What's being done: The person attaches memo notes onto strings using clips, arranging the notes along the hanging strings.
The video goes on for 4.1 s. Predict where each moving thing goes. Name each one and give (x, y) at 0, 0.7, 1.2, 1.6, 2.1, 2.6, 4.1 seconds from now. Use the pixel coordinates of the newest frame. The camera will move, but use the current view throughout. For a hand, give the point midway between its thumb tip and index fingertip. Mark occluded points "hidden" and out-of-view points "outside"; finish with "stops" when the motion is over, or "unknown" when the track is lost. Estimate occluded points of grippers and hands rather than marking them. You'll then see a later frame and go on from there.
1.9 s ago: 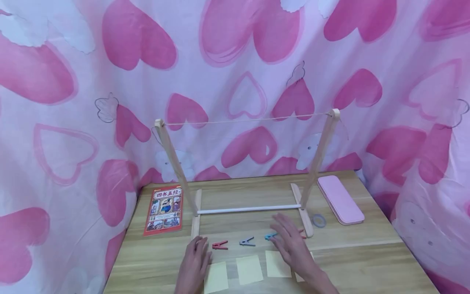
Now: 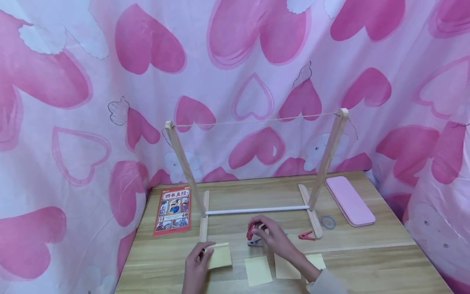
yellow memo note: (220, 256) (219, 174) (215, 141) (213, 137) (211, 138) stops
red clothespin: (251, 232) (243, 151) (220, 115) (211, 120) (208, 125) stops
left hand: (213, 248) (208, 167) (201, 135) (199, 130) (198, 130) (196, 132) (202, 151)
right hand: (250, 230) (245, 147) (220, 104) (209, 111) (205, 119) (203, 120) (269, 195)

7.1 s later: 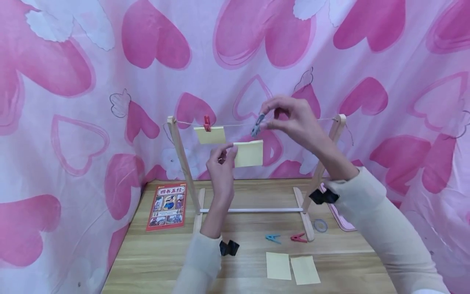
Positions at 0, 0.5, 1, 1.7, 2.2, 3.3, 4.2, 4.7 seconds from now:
yellow memo note: (248, 154) (247, 142) stops
gray clothespin: (258, 125) (248, 115) (244, 119) (245, 120) (241, 121) (241, 125) stops
left hand: (236, 146) (233, 131) (231, 128) (232, 128) (230, 129) (234, 154) (268, 252) (269, 258)
right hand: (261, 121) (250, 108) (245, 112) (243, 115) (241, 117) (278, 157) (282, 240) (281, 241)

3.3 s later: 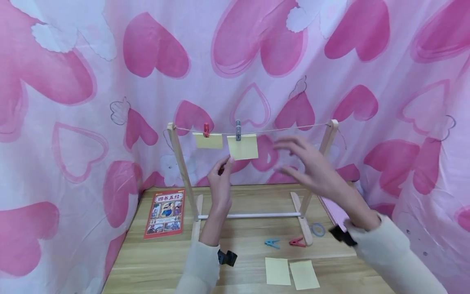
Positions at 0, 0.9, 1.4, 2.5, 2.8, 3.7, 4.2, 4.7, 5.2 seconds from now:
yellow memo note: (278, 271) (278, 271) (278, 271) (276, 272) (275, 253) (277, 151) (276, 144) stops
blue clothespin: (272, 243) (272, 243) (274, 241) (284, 245) (288, 228) (276, 125) (273, 125) stops
left hand: (232, 159) (266, 256) (267, 262) (268, 266) (266, 249) (267, 143) (267, 136) stops
right hand: (274, 160) (280, 244) (279, 245) (285, 240) (288, 223) (278, 114) (274, 114) (271, 119) (273, 119)

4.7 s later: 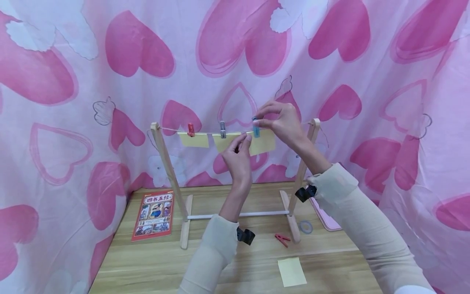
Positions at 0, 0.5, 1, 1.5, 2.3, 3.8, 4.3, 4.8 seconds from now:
yellow memo note: (292, 272) (292, 272) (292, 272) (292, 272) (292, 272) (289, 266) (285, 258) (289, 195)
red clothespin: (282, 240) (282, 240) (282, 240) (282, 240) (282, 240) (296, 236) (302, 227) (324, 170)
left hand: (251, 133) (250, 136) (255, 147) (254, 148) (280, 248) (283, 262) (279, 250) (278, 191)
right hand: (255, 118) (256, 118) (259, 123) (277, 133) (294, 235) (300, 240) (304, 226) (328, 170)

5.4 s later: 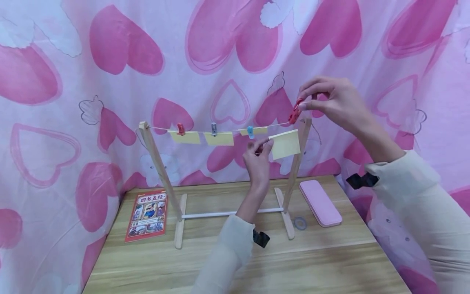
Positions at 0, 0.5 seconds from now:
right hand: (299, 104) (288, 105)

